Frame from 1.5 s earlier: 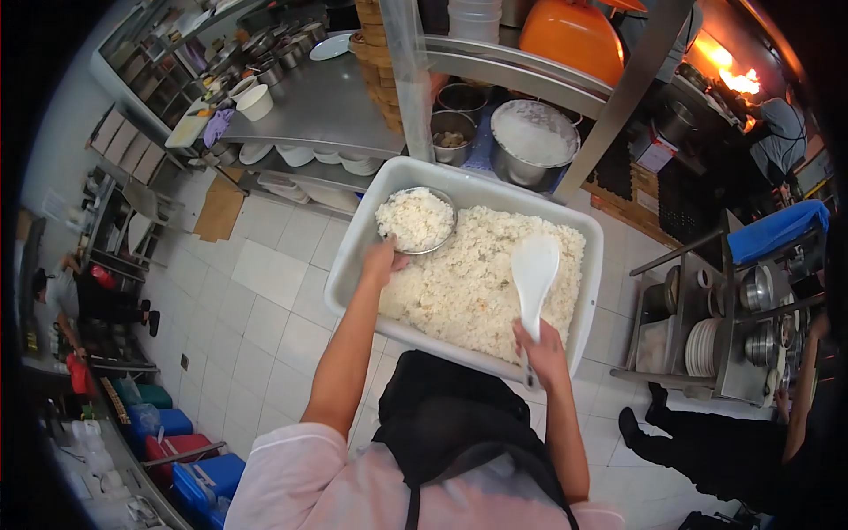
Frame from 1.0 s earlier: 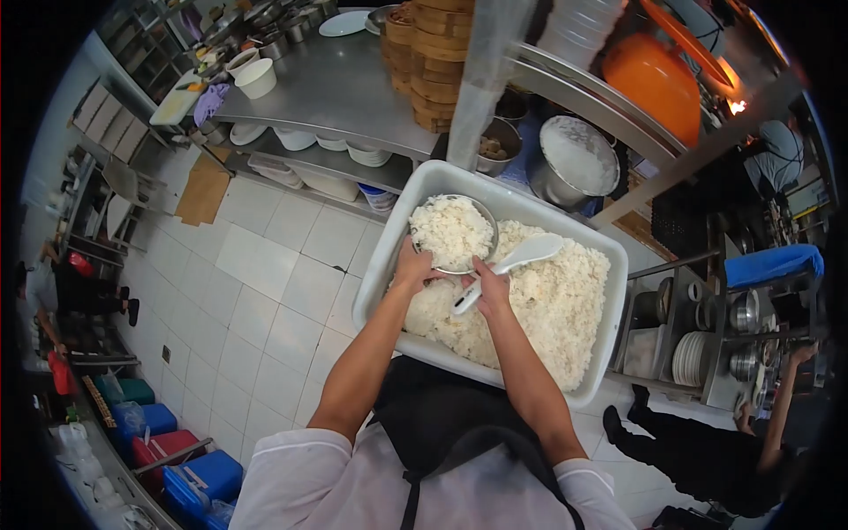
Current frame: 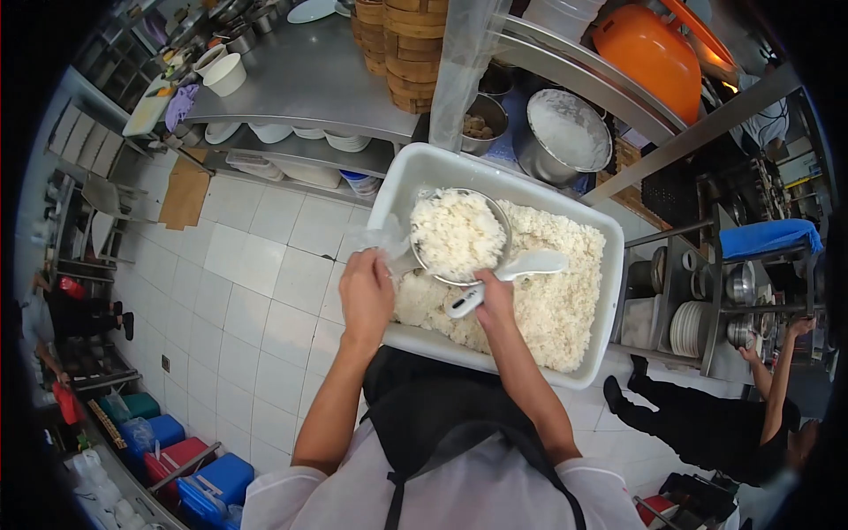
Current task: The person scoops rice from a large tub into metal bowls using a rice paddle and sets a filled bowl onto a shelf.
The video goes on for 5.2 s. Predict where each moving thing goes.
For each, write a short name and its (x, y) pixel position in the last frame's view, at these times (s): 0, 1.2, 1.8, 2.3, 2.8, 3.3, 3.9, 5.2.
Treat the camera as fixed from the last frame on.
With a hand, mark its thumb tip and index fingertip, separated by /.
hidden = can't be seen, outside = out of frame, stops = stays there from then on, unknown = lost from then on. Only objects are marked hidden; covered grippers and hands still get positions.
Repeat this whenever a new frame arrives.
metal bowl heaped with rice: (460, 235) (460, 222) (438, 218) (432, 199) (377, 207) (364, 201) (382, 200) (445, 221)
white plastic rice paddle: (506, 273) (555, 303) (534, 245) (529, 213) (511, 218) (492, 215) (524, 223) (583, 301)
clear crumpled plastic bag: (383, 241) (412, 277) (414, 293) (414, 293) (414, 293) (414, 293) (414, 293) (423, 289)
left hand: (382, 258)/(384, 254) (417, 276)/(406, 261) (439, 249)/(441, 238) (418, 242)/(417, 223) (366, 264)/(369, 248) (347, 250)/(353, 237) (364, 245)/(370, 234) (426, 305)/(421, 289)
right hand: (478, 268)/(485, 261) (552, 332)/(552, 329) (554, 267)/(554, 259) (515, 213)/(509, 199) (503, 240)/(498, 234) (493, 227)/(469, 210) (530, 238)/(503, 212) (594, 321)/(593, 277)

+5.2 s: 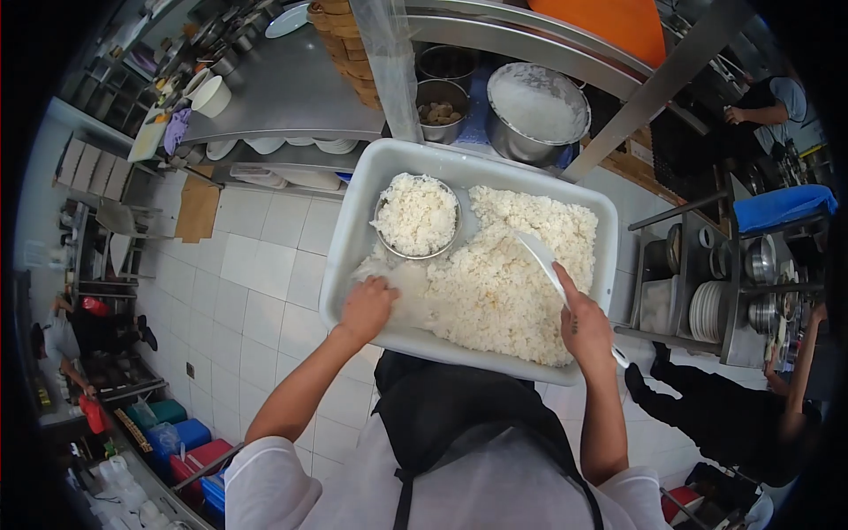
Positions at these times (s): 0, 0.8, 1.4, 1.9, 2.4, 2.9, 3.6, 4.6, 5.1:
white plastic rice paddle: (563, 289) (568, 316) (552, 323) (560, 324) (560, 324) (560, 324) (560, 324) (602, 257) (567, 230)
metal bowl: (761, 260) (761, 260) (761, 260) (761, 260) (762, 257) (765, 250) (668, 268) (406, 269) (375, 297)
left hand: (397, 301)/(391, 285) (374, 312)/(383, 304) (460, 326)/(458, 320) (529, 288)/(535, 281) (570, 362)/(557, 354) (591, 345)/(582, 343) (651, 300)/(627, 272) (384, 314)/(379, 293) (362, 346)/(359, 331)
right hand: (573, 311)/(566, 262) (575, 336)/(581, 313) (558, 345)/(572, 321) (672, 338)/(678, 333) (765, 259)/(767, 259) (779, 256)/(777, 257) (694, 317)/(691, 312) (614, 283)/(614, 262) (570, 233)/(565, 225)

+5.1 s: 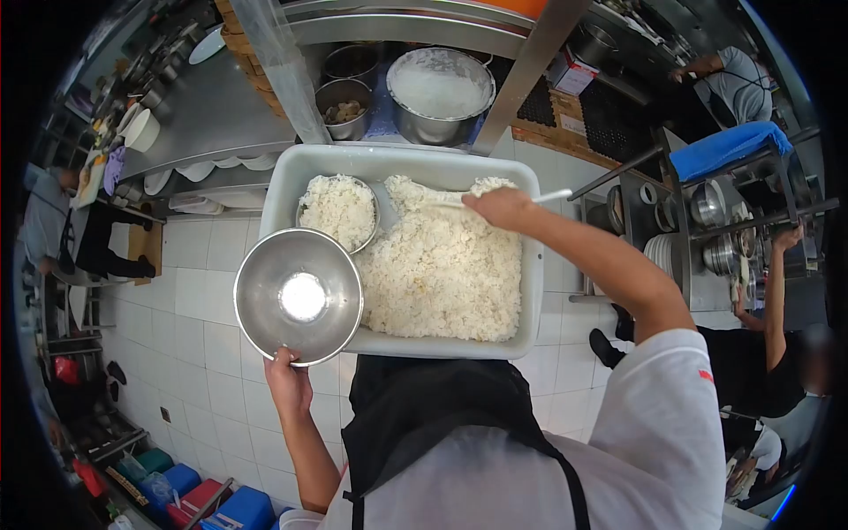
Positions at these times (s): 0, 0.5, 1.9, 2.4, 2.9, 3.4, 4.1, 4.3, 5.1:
white plastic rice paddle: (488, 203) (497, 267) (423, 176) (485, 262) (497, 222) (492, 255) (482, 280) (477, 290) (513, 232)
metal bowl: (299, 297) (316, 265) (295, 302) (295, 296) (302, 309) (298, 303) (311, 264) (322, 248) (443, 229)
left hand: (291, 346)/(287, 332) (303, 318)/(294, 298) (297, 355)/(285, 336) (293, 348)/(286, 330) (300, 355)/(289, 337) (299, 354)/(289, 336) (299, 317)/(294, 303) (306, 300)/(299, 283) (413, 260)/(401, 226)
right hand: (487, 203)/(482, 196) (496, 259)/(488, 248) (411, 179)/(412, 176) (478, 261)/(473, 258) (486, 216)/(487, 208) (474, 253)/(486, 256) (477, 277)/(482, 288) (474, 271)/(473, 286) (525, 248)/(524, 230)

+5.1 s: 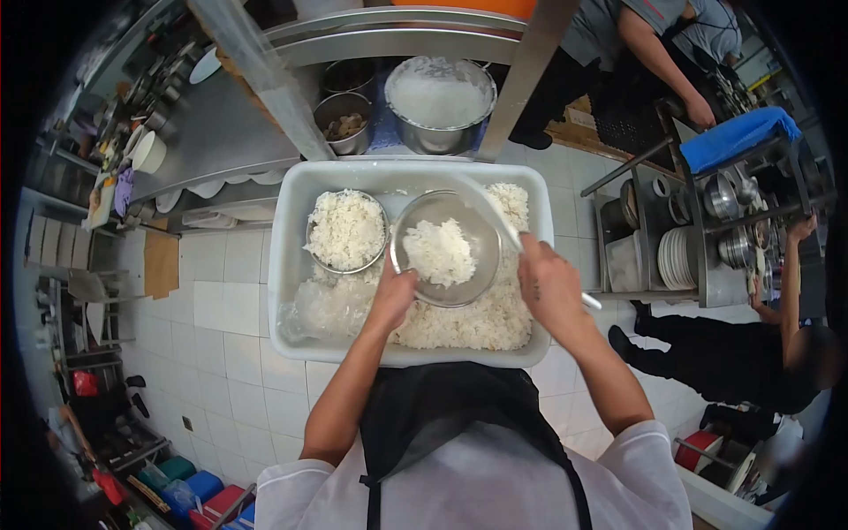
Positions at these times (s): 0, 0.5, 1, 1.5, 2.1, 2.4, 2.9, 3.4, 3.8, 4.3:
white plastic rice paddle: (519, 242) (428, 197) (435, 239) (466, 257) (458, 256) (464, 255) (523, 239) (512, 258) (481, 250) (497, 203)
metal bowl: (445, 248) (304, 345) (310, 385) (307, 370) (310, 351) (300, 338) (370, 258) (437, 239) (431, 239) (328, 271)
left hand: (421, 275)/(408, 241) (298, 392)/(284, 369) (315, 431)/(297, 413) (310, 417)/(292, 396) (308, 401)/(290, 378) (301, 387)/(283, 364) (352, 301)/(337, 270) (413, 276)/(397, 236) (405, 275)/(390, 237) (316, 320)/(305, 296)
right hand: (531, 261)/(529, 243) (431, 201)/(422, 198) (438, 243)/(432, 241) (469, 262)/(476, 265) (450, 264)/(456, 259) (455, 255)/(462, 252) (524, 228)/(529, 230) (532, 280)/(520, 254) (492, 260)/(487, 239) (495, 203)/(495, 194)

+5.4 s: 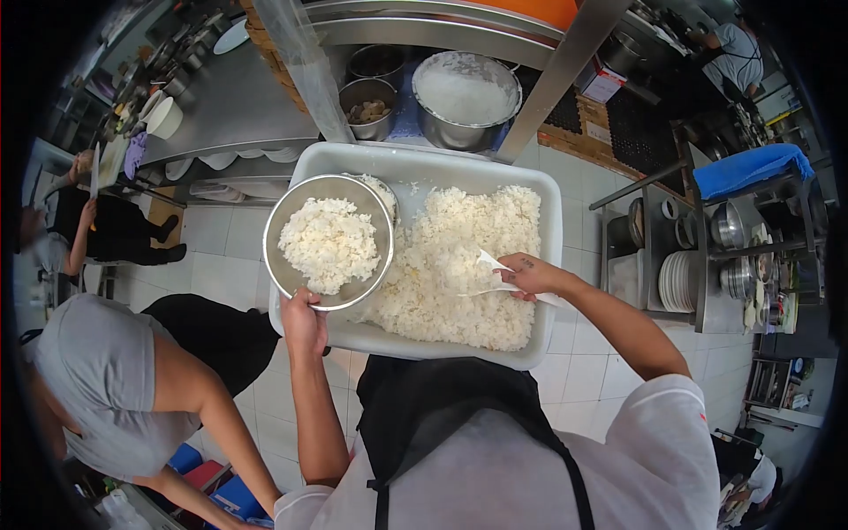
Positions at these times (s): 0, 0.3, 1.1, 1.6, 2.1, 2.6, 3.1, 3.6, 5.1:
white plastic rice paddle: (498, 276) (536, 260) (480, 222) (485, 281) (496, 301) (537, 245) (521, 267) (531, 311) hidden
metal bowl: (329, 242) (372, 231) (320, 255) (286, 302) (312, 249) (422, 224) (416, 223) (430, 245) hidden
left hand: (314, 290)/(303, 266) (352, 271)/(343, 243) (305, 304)/(293, 276) (285, 353)/(267, 326) (298, 298)/(287, 271) (395, 258)/(382, 219) (383, 248)/(387, 236) (395, 285)/(402, 277) unknown
right hand: (502, 272)/(501, 278) (536, 254)/(531, 262) (476, 221)/(481, 213) (484, 283)/(489, 281) (493, 297)/(495, 307) (544, 254)/(544, 245) (532, 289)/(530, 252) (535, 331)/(541, 304) unknown

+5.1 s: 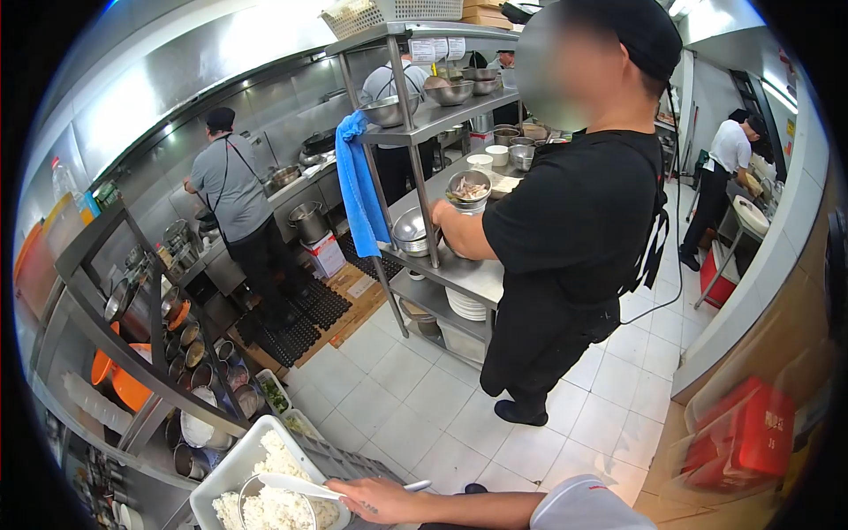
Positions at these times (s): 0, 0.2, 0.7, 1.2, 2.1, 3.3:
metal bowl heaped with rice: (229, 511) (229, 511) (229, 511) (229, 511) (229, 511) (235, 529)
white plastic rice paddle: hidden (338, 494) (326, 497) (293, 497) (268, 503) (281, 500)
metal bowl: hidden (279, 509) (277, 514) outside (273, 487) (273, 487)

